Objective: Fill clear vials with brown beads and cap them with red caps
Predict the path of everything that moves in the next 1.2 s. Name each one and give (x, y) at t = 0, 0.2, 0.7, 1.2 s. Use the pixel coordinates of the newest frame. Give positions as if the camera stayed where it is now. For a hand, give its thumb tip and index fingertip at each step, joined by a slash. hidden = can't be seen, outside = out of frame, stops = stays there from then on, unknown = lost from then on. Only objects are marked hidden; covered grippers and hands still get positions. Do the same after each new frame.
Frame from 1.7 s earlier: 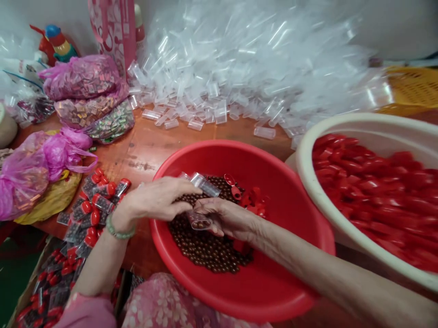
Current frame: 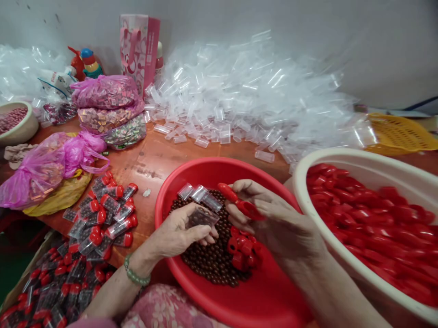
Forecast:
red cap: (229, 193) (212, 207) (217, 212) (211, 213)
left hand: (220, 229)/(214, 223) (217, 227)/(213, 221) (214, 227)/(212, 223) (209, 224)/(218, 220)
right hand: (244, 203)/(236, 193) (217, 206)/(218, 200) (216, 207)/(222, 211) (210, 206)/(219, 210)

